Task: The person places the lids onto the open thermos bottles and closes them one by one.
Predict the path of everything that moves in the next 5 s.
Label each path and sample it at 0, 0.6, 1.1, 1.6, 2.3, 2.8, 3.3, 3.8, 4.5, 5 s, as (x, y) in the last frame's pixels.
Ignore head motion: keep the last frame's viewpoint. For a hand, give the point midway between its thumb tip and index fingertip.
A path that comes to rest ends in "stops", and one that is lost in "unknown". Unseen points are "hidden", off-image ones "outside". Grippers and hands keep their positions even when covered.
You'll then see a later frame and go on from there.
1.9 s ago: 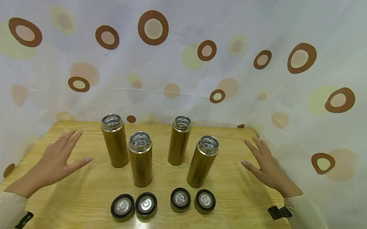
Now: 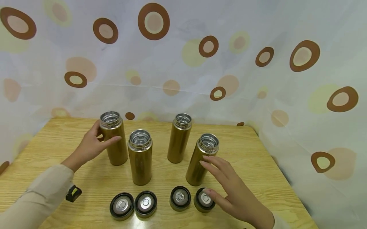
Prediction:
gold thermos lid with black rim: (122, 206) (122, 206) (122, 206) (122, 206) (119, 208) (119, 208) (118, 208) (115, 208) (128, 153) (142, 107)
right hand: (207, 173) (169, 185) (130, 197) (121, 203) (123, 208) (127, 205) (128, 206) (120, 206) (130, 151) (142, 105)

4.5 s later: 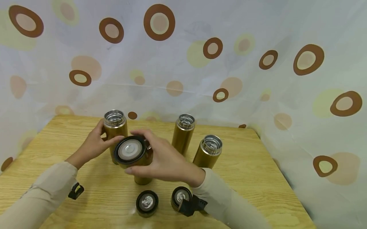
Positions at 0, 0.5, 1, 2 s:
gold thermos lid with black rim: (132, 151) (147, 107) (138, 88) (119, 107)
right hand: (134, 150) (148, 105) (142, 88) (122, 109)

